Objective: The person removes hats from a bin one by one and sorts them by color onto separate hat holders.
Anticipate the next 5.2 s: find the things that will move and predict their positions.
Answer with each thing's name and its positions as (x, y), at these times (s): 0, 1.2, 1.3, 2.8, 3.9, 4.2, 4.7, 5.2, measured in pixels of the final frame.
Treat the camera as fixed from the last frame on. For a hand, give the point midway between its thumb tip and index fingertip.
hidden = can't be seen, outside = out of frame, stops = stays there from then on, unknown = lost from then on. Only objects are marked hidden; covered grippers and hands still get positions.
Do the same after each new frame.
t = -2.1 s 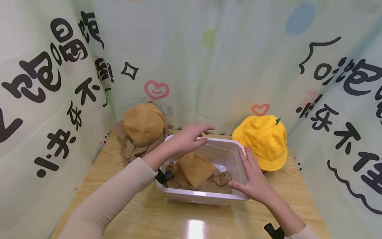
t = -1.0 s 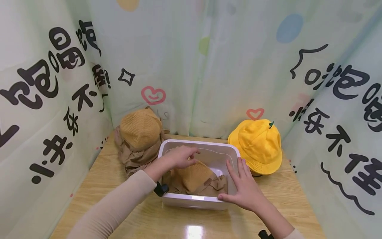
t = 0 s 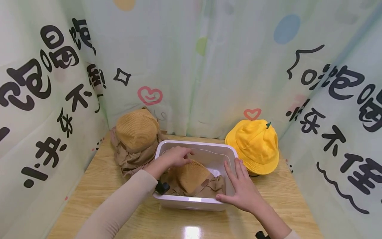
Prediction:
tan knit bucket hat with brown brim: (192, 178) (192, 178) (192, 178) (199, 173) (203, 159) (202, 155) (198, 151) (185, 145)
left hand: (198, 157) (190, 165) (190, 165) (207, 152) (206, 138) (204, 134) (196, 122) (184, 112)

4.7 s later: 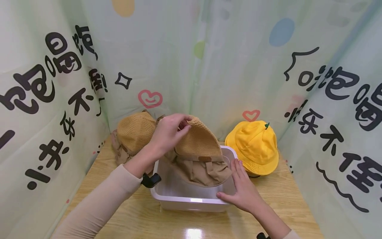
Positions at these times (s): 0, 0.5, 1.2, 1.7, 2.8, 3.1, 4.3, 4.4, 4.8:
tan knit bucket hat with brown brim: (198, 151) (185, 145) (165, 129) (154, 117) (144, 119) (142, 120) (144, 119) (144, 118) (140, 121)
left hand: (196, 124) (184, 113) (159, 96) (146, 83) (137, 93) (137, 93) (139, 93) (139, 92) (132, 88)
right hand: (229, 175) (228, 176) (227, 176) (227, 175) (192, 131) (169, 111) (153, 95) (155, 94) (157, 91)

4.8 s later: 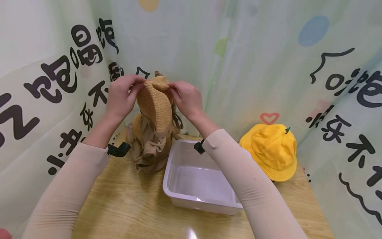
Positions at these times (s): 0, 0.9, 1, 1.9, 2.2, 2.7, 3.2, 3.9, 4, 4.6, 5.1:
tan knit bucket hat with brown brim: (156, 117) (153, 114) (153, 114) (157, 127) (157, 130) stops
left hand: (151, 83) (145, 90) (143, 89) (156, 105) (172, 116) (167, 116) (163, 116) (166, 116) (168, 116) unknown
right hand: (175, 88) (180, 87) (178, 86) (166, 101) (166, 105) (164, 108) (158, 110) (182, 123) (180, 123) (177, 129) (176, 127)

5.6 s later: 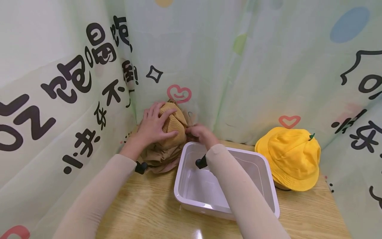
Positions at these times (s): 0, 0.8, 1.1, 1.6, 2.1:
left hand: (182, 121) (172, 116) (170, 115) (167, 120) (167, 123)
right hand: (191, 132) (174, 105) (170, 104) (176, 105) (170, 111)

